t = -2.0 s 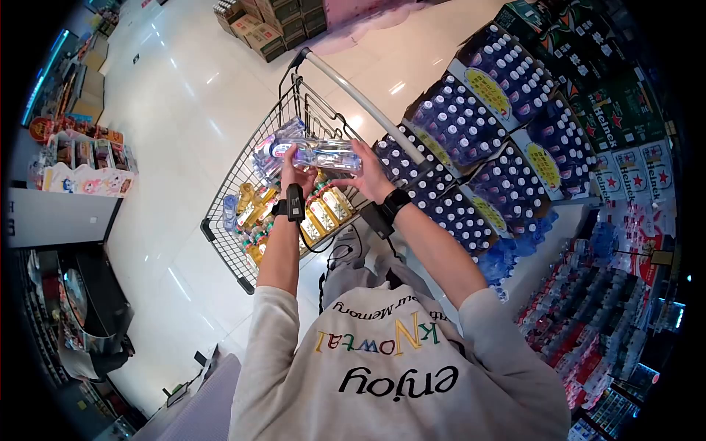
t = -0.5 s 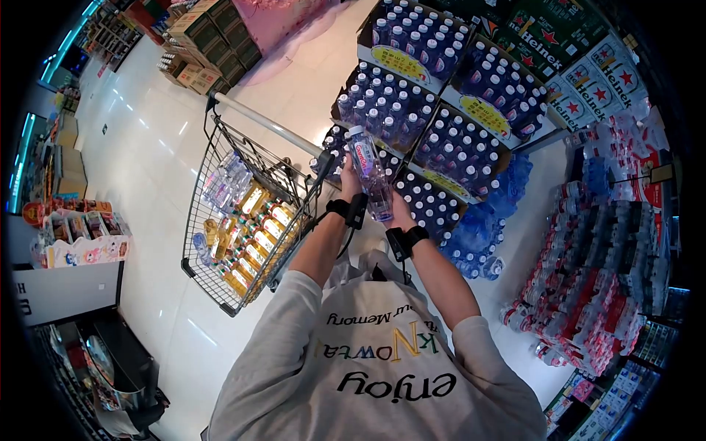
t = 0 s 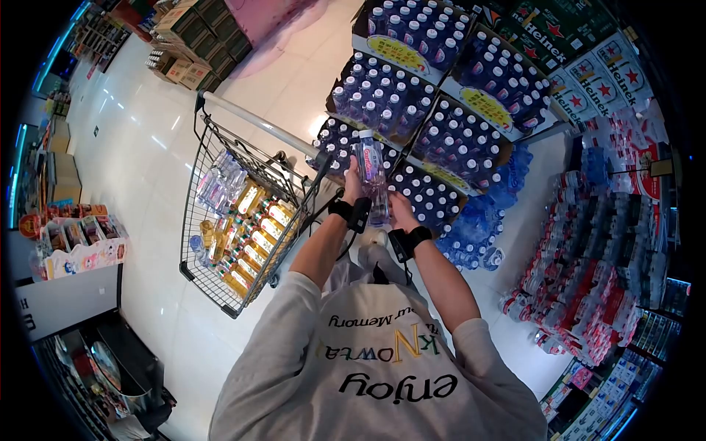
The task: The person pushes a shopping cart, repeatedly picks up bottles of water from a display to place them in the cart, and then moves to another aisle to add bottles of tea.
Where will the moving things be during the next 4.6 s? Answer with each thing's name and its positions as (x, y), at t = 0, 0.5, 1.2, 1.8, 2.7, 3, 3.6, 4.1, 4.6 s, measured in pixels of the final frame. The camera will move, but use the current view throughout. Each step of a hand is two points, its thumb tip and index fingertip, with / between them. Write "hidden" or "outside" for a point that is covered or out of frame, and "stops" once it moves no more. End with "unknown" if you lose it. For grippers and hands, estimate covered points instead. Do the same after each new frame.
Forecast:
clear water bottle with white cap: (373, 176) (391, 183) (410, 132) (402, 130) stops
clear water bottle with white cap: hidden hidden hidden hidden (225, 185) (225, 185) (222, 187) (231, 187) (311, 145)
left hand: (350, 152)/(374, 157) (382, 165)/(387, 178) (398, 138)/(402, 123) (391, 154)/(399, 146) (211, 196)/(218, 192) (200, 187)/(211, 187) (201, 192)/(212, 193) (205, 183)/(209, 186) (260, 125)/(298, 120)
right hand: (390, 184)/(382, 187) (391, 168)/(395, 167) (404, 130)/(416, 119) (406, 143)/(415, 135) (224, 159)/(220, 152) (220, 162)/(214, 145) (239, 187)/(232, 171) (237, 174)/(238, 179) (347, 164)/(330, 165)

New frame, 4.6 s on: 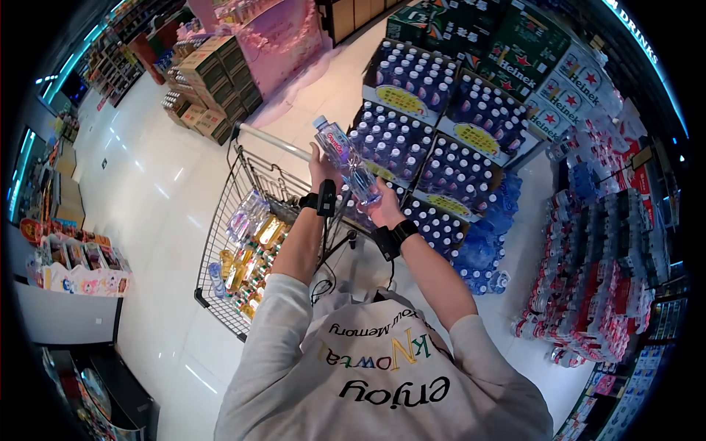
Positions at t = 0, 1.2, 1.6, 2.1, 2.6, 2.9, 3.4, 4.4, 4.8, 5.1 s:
clear water bottle with white cap: (347, 162) (438, 168) (454, 132) (469, 87) (462, 90) (463, 89) (472, 94) hidden hidden hidden
left hand: (313, 139)/(341, 139) (444, 156)/(446, 159) (456, 126)/(457, 127) (456, 97)/(457, 85) (455, 105)/(453, 93) (457, 108)/(455, 98) (434, 156)/(433, 155) (293, 218)/(296, 214) (252, 236)/(258, 236) (238, 229)/(248, 232)
right hand: (377, 176)/(363, 177) (453, 185)/(448, 180) (457, 117)/(460, 116) (462, 81)/(474, 73) (459, 91)/(466, 78) (464, 90)/(467, 81) (444, 155)/(442, 149) (322, 214)/(319, 214) (289, 222)/(287, 221) (287, 204)/(292, 200)

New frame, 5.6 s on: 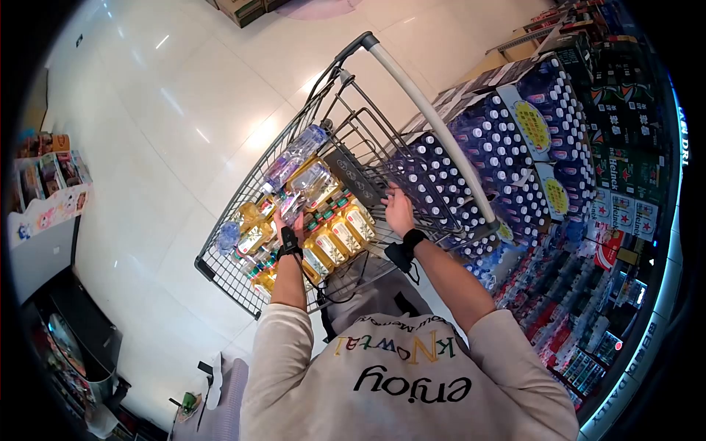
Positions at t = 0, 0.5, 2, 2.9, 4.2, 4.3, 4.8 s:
clear water bottle with white cap: (302, 192) (321, 199) (511, 221) (554, 206) (568, 167) stops
left hand: (277, 206)/(286, 202) (286, 203)/(295, 201) (537, 205)/(538, 217) (566, 196)/(557, 197) (563, 181)/(560, 177) (564, 180)/(561, 177) (466, 109)/(462, 105)
right hand: (392, 197)/(389, 185) (368, 170)/(373, 164) (517, 263)/(513, 252) (577, 211)/(577, 206) (571, 187)/(580, 182) (565, 189)/(570, 183) (550, 151)/(550, 137)

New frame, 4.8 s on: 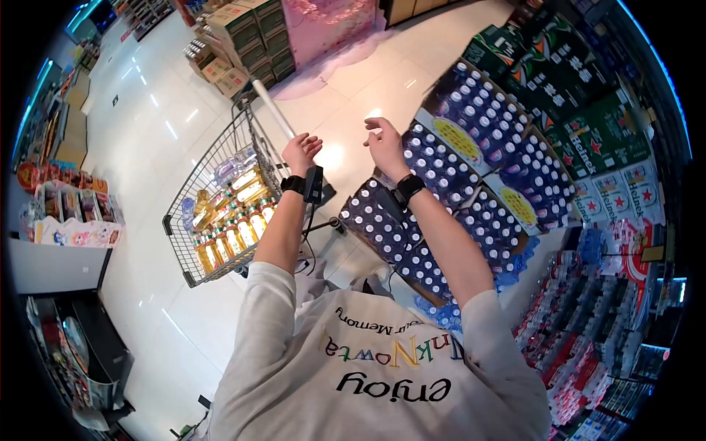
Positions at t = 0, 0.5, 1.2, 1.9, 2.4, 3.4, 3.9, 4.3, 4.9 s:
clear water bottle with white cap: (235, 168) (235, 168) (236, 162) (231, 168) (344, 155) (363, 173) (422, 197) (511, 185) (538, 177)
left hand: (302, 134)/(307, 133) (223, 178)/(229, 179) (221, 165)/(228, 169) (209, 166)/(220, 168) (322, 137)/(355, 144) (350, 153)/(370, 163) (413, 177)/(421, 188) (508, 170)/(508, 180) (535, 162)/(530, 165)
right hand: (373, 133)/(369, 122) (248, 178)/(248, 177) (255, 169)/(255, 167) (244, 164)/(249, 146) (372, 189)/(358, 183) (386, 197)/(379, 191) (432, 191)/(431, 188) (515, 180)/(525, 176) (533, 173)/(545, 169)

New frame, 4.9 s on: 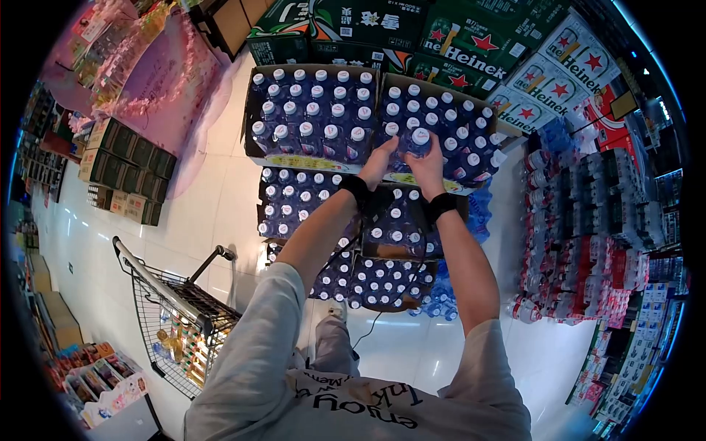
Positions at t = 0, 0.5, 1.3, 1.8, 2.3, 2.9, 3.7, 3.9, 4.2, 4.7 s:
clear water bottle with white cap: hidden hidden hidden (170, 297) (170, 297) (167, 288) (154, 304) (156, 297) (173, 297) (224, 308)
metal wire shopping cart: (176, 325) (176, 325) (176, 325) (176, 325) (176, 325) (176, 310) (166, 299) stops
left hand: (395, 135)/(399, 137) (393, 150)/(396, 151) (228, 228)/(236, 218) (159, 341)/(162, 336) (162, 327)/(167, 324) (158, 303)/(162, 301) (133, 305)/(138, 304) (125, 292)/(131, 292) (139, 296)/(154, 301) (184, 305)/(212, 315)
right hand: (402, 152)/(420, 131) (408, 164)/(422, 145) (289, 202)/(288, 198) (154, 325)/(153, 322) (170, 320)/(158, 304) (165, 306)/(154, 288) (149, 293)/(155, 294) (162, 299)/(163, 300) (185, 324)/(184, 320) (236, 344)/(225, 337)

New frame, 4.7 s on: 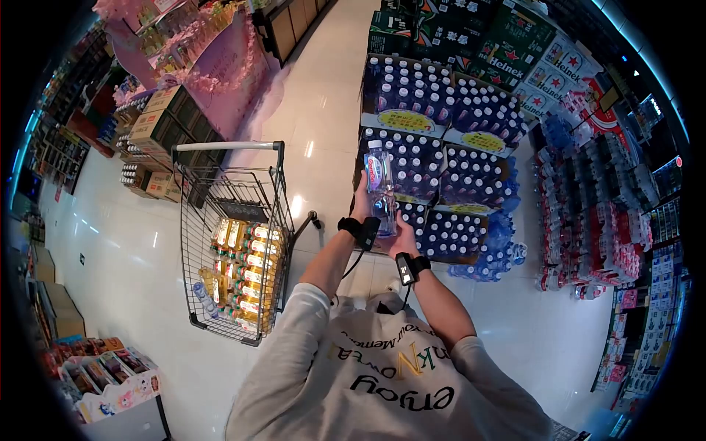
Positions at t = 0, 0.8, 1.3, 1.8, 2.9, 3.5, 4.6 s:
clear water bottle with white cap: (381, 187) (439, 211) (469, 185) (456, 193) hidden hidden hidden
clear water bottle with white cap: (205, 299) (205, 299) (205, 299) (205, 299) (205, 299) (204, 293) (261, 230)
left hand: (361, 168)/(386, 177) (432, 196)/(439, 207) (463, 180)/(460, 182) (452, 186)/(450, 187) (233, 261)/(238, 256) (199, 297)/(209, 291) (268, 243)/(269, 234)
right hand: (400, 207)/(384, 208) (447, 205)/(443, 202) (466, 186)/(474, 178) (450, 194)/(459, 187) (267, 222)/(266, 222) (251, 240)/(250, 240) (273, 220)/(270, 227)

